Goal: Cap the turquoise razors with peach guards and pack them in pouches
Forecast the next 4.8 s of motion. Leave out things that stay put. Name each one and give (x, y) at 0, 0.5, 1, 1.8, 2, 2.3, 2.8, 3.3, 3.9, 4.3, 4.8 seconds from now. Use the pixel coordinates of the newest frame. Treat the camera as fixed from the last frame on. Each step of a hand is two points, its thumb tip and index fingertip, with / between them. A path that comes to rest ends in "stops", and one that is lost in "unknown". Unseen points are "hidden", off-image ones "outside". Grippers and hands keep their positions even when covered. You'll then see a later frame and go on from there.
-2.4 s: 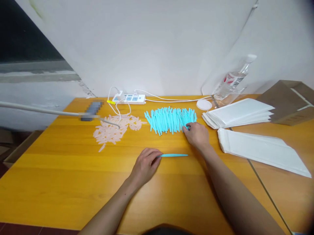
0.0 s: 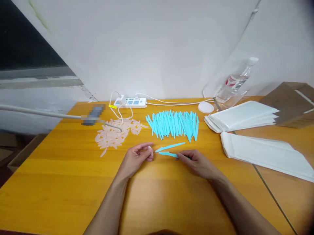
turquoise razor: (173, 155) (174, 156) (174, 158) (169, 154) (168, 152) stops
turquoise razor: hidden hidden hidden hidden hidden hidden (197, 126) (198, 126) (168, 152) stops
peach razor guard: (150, 149) (156, 154) (159, 158) (158, 157) (158, 155) (157, 153) (158, 153) (158, 153) hidden hidden hidden
peach razor guard: hidden hidden hidden hidden hidden hidden hidden hidden (139, 131) (144, 139) (147, 144)
left hand: (151, 149)/(153, 144) (155, 155)/(156, 160) (156, 159)/(157, 163) (157, 157)/(161, 157) (156, 157)/(160, 153) (157, 154)/(158, 147) (154, 151)/(154, 145) (152, 151)/(154, 147) (140, 132)/(140, 133) (144, 140)/(147, 139) (148, 143)/(151, 140)
right hand: (177, 155)/(177, 164) (179, 156)/(179, 165) (178, 158)/(183, 167) (175, 154)/(171, 150) (175, 154)/(170, 151) (174, 155)/(169, 153) (195, 132)/(199, 132) (197, 129)/(198, 131) (174, 155)/(168, 153) (178, 152)/(172, 150) (177, 151)/(171, 148)

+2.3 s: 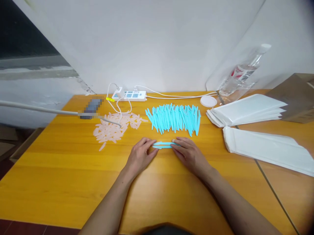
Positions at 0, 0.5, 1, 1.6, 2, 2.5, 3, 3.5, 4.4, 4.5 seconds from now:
turquoise razor: hidden (199, 120) (199, 121) (168, 147) (170, 144) (168, 144) (168, 144) (168, 143) (169, 152) (168, 152)
peach razor guard: hidden hidden hidden (138, 125) (144, 133) (147, 137) (153, 138) (154, 140) (158, 152) (157, 151)
left hand: (157, 149)/(158, 142) (153, 145)/(154, 139) (152, 145)/(154, 141) (139, 126)/(139, 127) (144, 134)/(147, 133) (147, 137)/(151, 134) (151, 140)/(156, 139) (153, 139)/(156, 141) (156, 152)/(158, 154) (155, 151)/(157, 154)
right hand: (174, 149)/(170, 147) (197, 126)/(201, 126) (199, 123)/(199, 125) (175, 149)/(168, 147) (179, 146)/(172, 144) (178, 145)/(172, 143) (179, 145)/(173, 141) (179, 145)/(173, 142) (173, 153)/(168, 149) (173, 153)/(168, 151)

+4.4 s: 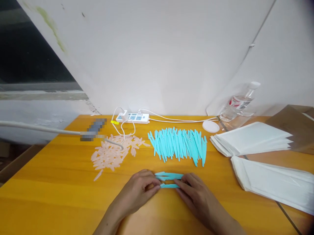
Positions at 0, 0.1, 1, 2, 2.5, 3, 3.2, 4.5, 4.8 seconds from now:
turquoise razor: hidden hidden hidden (200, 148) (197, 145) (197, 143) (197, 143) (178, 170) (178, 172)
peach razor guard: hidden hidden hidden (132, 153) (132, 158) (136, 154) (138, 159) (155, 167) (155, 168)
left hand: (159, 186)/(162, 189) (158, 185)/(161, 189) (156, 186)/(157, 191) (135, 160)/(136, 157) (128, 163)/(132, 154) (137, 161)/(140, 154) (139, 163)/(142, 158) (152, 169)/(152, 168) (153, 170)/(152, 169)
right hand: (179, 189)/(173, 183) (179, 189)/(173, 185) (178, 189)/(175, 194) (199, 147)/(199, 149) (196, 145)/(197, 146) (195, 143)/(196, 145) (195, 143)/(196, 144) (184, 173)/(185, 180) (184, 175)/(185, 182)

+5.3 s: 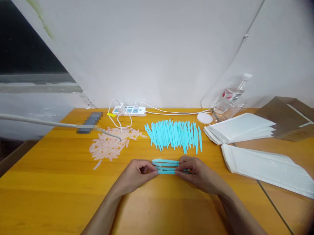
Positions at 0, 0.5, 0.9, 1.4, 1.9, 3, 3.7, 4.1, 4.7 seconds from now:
turquoise razor: (200, 138) (200, 138) (201, 138) (202, 140) (202, 144) (173, 159) (171, 181) (170, 178) (170, 179)
peach razor guard: hidden hidden hidden (126, 141) (130, 146) (148, 157) (157, 180) (155, 179) (154, 179)
left hand: (158, 172)/(156, 174) (156, 175)/(156, 175) (140, 152)/(139, 153) (129, 147)/(131, 141) (130, 149)/(133, 145) (145, 157)/(146, 162) (156, 178)/(153, 185) (155, 174)/(151, 178) (118, 150)/(119, 147)
right hand: (177, 172)/(178, 179) (190, 150)/(194, 156) (200, 144)/(204, 142) (202, 144)/(207, 144) (203, 149)/(204, 152) (181, 160)/(181, 167) (177, 182)/(178, 188) (195, 146)/(199, 150) (200, 149)/(201, 151)

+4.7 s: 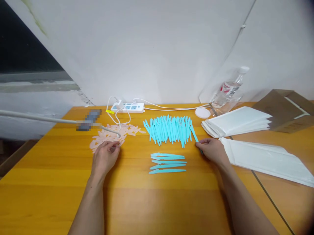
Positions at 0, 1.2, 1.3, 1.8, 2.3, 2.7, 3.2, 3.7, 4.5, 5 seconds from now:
turquoise razor: (195, 136) (171, 155) (171, 155) (171, 155) (171, 154) (171, 154) (169, 161) (171, 178) stops
peach razor guard: (117, 144) (146, 151) (146, 151) (148, 152) (144, 150) (147, 151) (156, 160) (156, 177) stops
left hand: (118, 146)/(119, 143) (143, 152)/(142, 150) (144, 153)/(142, 150) (146, 153)/(148, 154) (143, 151)/(144, 150) (147, 152)/(148, 150) (155, 160)/(157, 160) (155, 174)/(150, 177) (115, 149)/(118, 145) (117, 154)/(120, 150)
right hand: (197, 143)/(198, 145) (178, 156)/(178, 162) (178, 156)/(178, 162) (178, 156)/(178, 163) (178, 156)/(178, 162) (178, 156)/(178, 162) (174, 162)/(177, 170) (180, 158)/(184, 165) (198, 140)/(199, 140) (197, 140)/(199, 141)

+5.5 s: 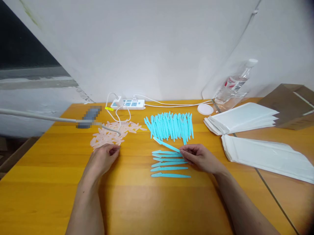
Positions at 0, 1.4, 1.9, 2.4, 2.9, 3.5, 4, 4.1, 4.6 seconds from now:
turquoise razor: (170, 146) (173, 153) (173, 153) (172, 154) (171, 157) (172, 175) stops
turquoise razor: hidden hidden hidden hidden hidden hidden (192, 126) (191, 126) (198, 138)
peach razor guard: (118, 148) (152, 153) (152, 153) (150, 151) (157, 156) (156, 173) stops
left hand: (119, 151)/(119, 150) (151, 157)/(153, 157) (151, 156)/(151, 156) (147, 152)/(143, 151) (157, 156)/(155, 154) (151, 176)/(154, 173) (130, 163)/(130, 162) (126, 161)/(126, 160) (109, 155)/(106, 153)
right hand: (181, 152)/(180, 157) (182, 146)/(193, 156) (180, 155)/(189, 162) (181, 153)/(190, 162) (178, 156)/(188, 165) (196, 136)/(198, 138) (191, 127)/(192, 129) (191, 127)/(193, 131) (196, 134)/(198, 136)

